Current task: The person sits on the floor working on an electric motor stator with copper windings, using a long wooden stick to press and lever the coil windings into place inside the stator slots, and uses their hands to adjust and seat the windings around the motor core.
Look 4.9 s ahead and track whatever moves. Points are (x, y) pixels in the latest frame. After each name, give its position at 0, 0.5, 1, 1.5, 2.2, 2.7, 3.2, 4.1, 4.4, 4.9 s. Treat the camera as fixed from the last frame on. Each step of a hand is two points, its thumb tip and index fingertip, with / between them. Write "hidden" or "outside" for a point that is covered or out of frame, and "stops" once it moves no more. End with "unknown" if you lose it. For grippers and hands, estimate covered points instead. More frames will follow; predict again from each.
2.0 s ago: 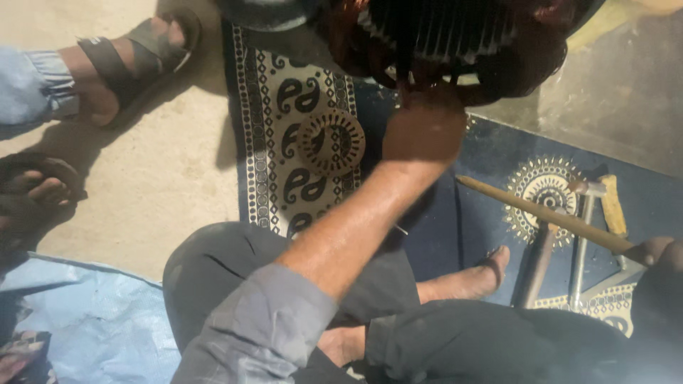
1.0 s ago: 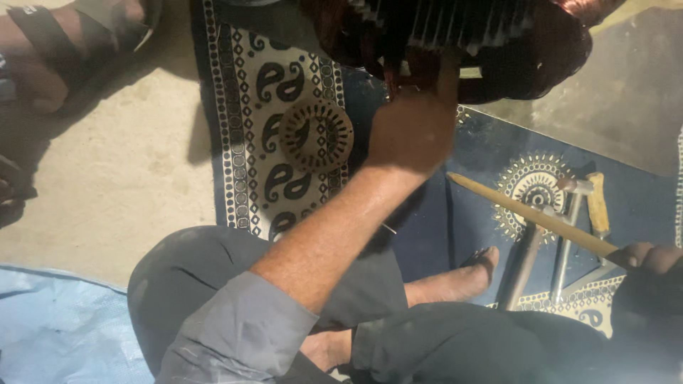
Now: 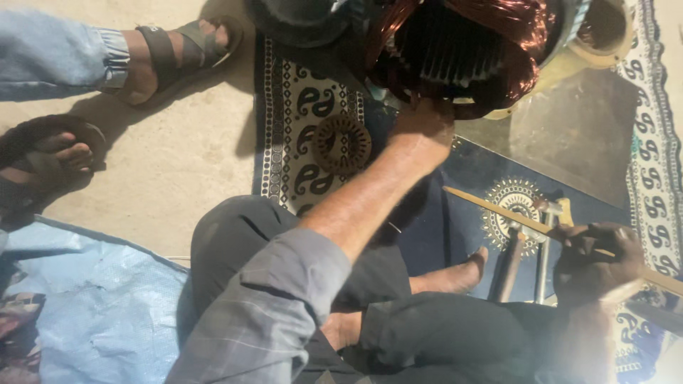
long wooden stick: (582, 245) (555, 246) (546, 217) (543, 212) (521, 189) (479, 188) (489, 182) (475, 173) stops
left hand: (439, 124)/(441, 104) (428, 153)/(445, 132) (454, 157)/(453, 148) (406, 200)/(402, 185) (398, 204)/(393, 186) (399, 200)/(394, 182) (385, 190)/(384, 180) (393, 146)/(398, 139) (399, 125)/(402, 106) (376, 137)/(357, 128)
right hand: (630, 238)/(607, 235) (607, 229)/(575, 226) (531, 201)/(531, 204) (510, 205)/(513, 198) (465, 208)/(473, 203) (447, 207)/(455, 203) (462, 202)/(474, 196) (438, 196)/(446, 190) (409, 214)/(425, 201) (399, 216)/(415, 203)

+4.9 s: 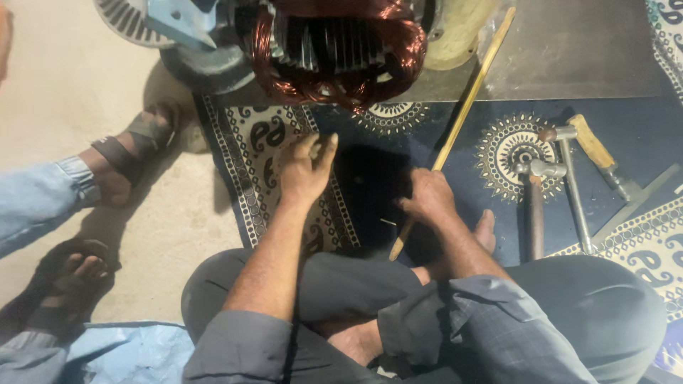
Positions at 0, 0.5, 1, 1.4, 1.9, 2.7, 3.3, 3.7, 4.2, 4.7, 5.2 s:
left hand: (335, 140)/(318, 137) (340, 155)/(341, 163) (316, 52)/(307, 52) (319, 40)/(317, 38) (306, 28)/(318, 43) (318, 38)/(318, 39) (330, 50)/(321, 46) (323, 183)/(312, 164) (345, 207)/(333, 189) stops
right hand: (400, 203)/(413, 182) (386, 206)/(392, 180) (384, 210)/(389, 179) (384, 211)/(389, 180) (385, 212)/(391, 176) (384, 214)/(394, 163) (380, 203)/(390, 164) (548, 196)/(513, 141) outside/(650, 239) (633, 223)/(572, 206) (384, 170)/(402, 149)

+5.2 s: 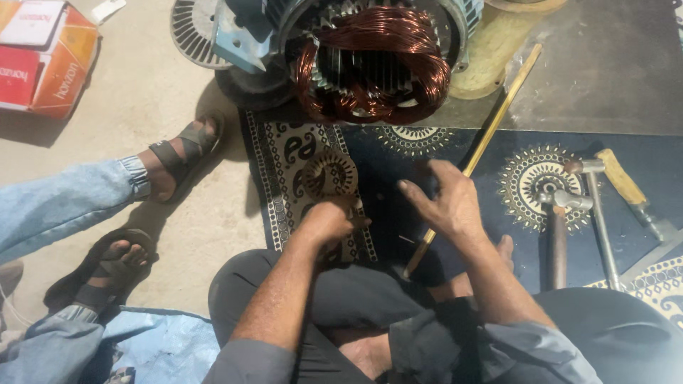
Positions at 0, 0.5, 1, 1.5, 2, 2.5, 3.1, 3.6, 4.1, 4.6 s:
left hand: (366, 223)/(358, 206) (375, 226)/(365, 204) (380, 224)/(370, 202) (372, 227)/(361, 203) (378, 232)/(368, 208) (381, 235)/(372, 216) (381, 237)/(373, 216) (384, 235)/(377, 212) (377, 235)/(369, 218) (377, 237)/(363, 215)
right hand: (406, 188)/(425, 170) (361, 130)/(385, 80) (353, 104)/(365, 103) (364, 98)/(370, 99) (358, 114)/(365, 104) (359, 122)/(372, 94) (412, 120)/(456, 97) (424, 86)/(446, 102) (406, 194)/(432, 200) (394, 215)/(407, 213)

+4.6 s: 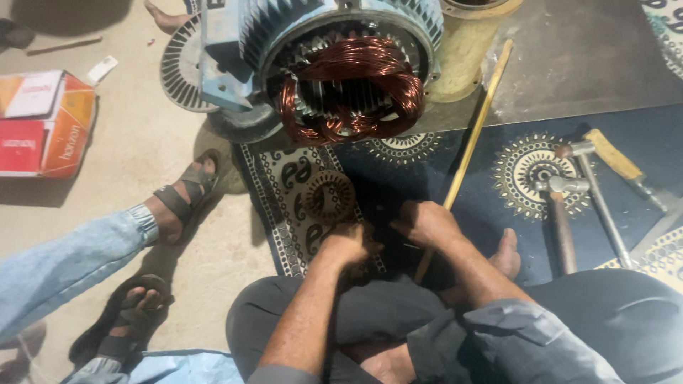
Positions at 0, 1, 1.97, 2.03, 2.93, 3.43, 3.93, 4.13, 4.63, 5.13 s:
left hand: (381, 247)/(365, 227) (380, 247)/(367, 222) (382, 247)/(367, 222) (382, 247)/(367, 222) (386, 246)/(374, 223) (378, 250)/(365, 227) (382, 254)/(369, 232) (380, 255)/(367, 235) (358, 216)/(344, 205) (380, 232)/(364, 219)
right hand: (395, 223)/(407, 219) (418, 218)/(432, 215) (414, 213)/(434, 211) (413, 211)/(432, 210) unknown

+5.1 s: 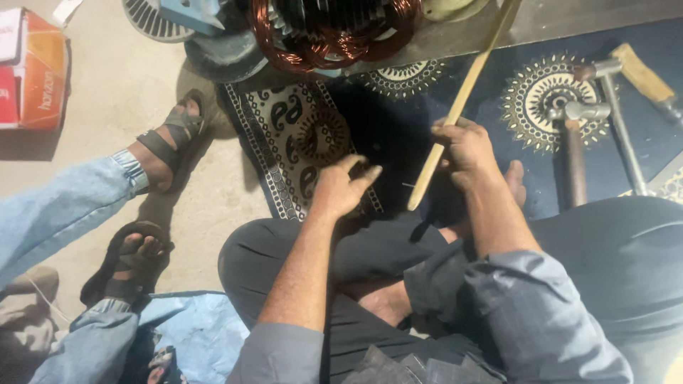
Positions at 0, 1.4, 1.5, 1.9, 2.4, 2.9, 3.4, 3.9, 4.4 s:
long wooden stick: (472, 77) (459, 129) (489, 110) (437, 84) (419, 55) (435, 61) (442, 138) (478, 103) (412, 106)
left hand: (378, 168)/(361, 157) (269, 52)/(286, 32) (274, 41)/(277, 25) (330, 42)/(272, 43) (337, 33)/(271, 41) (339, 30)/(270, 41) (327, 40)/(270, 41) (322, 53)/(276, 54) (326, 32)/(262, 48)
right hand: (439, 130)/(439, 127) (541, 143)/(529, 98) (538, 156)/(505, 154) (493, 86)/(456, 62) (427, 23)/(425, 22) (458, 0)/(427, 25) (505, 110)/(468, 125) (512, 72)/(472, 85) (465, 83)/(431, 102)

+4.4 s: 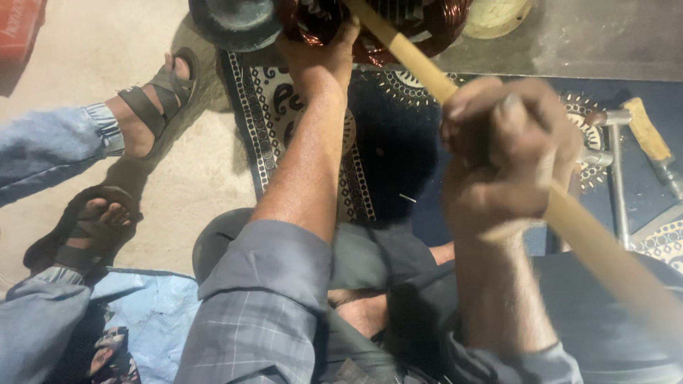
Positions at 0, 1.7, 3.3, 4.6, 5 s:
long wooden stick: (518, 162) (505, 66) (468, 130) (495, 180) (527, 223)
left hand: (353, 20)/(279, 21) (358, 35)/(298, 51) (326, 43)/(286, 28) (326, 31)/(272, 21) (330, 34)/(283, 8)
right hand: (521, 121)/(471, 129) (480, 8)/(456, 27) (483, 59)/(445, 58) (495, 94)/(467, 98) (531, 168)/(497, 166)

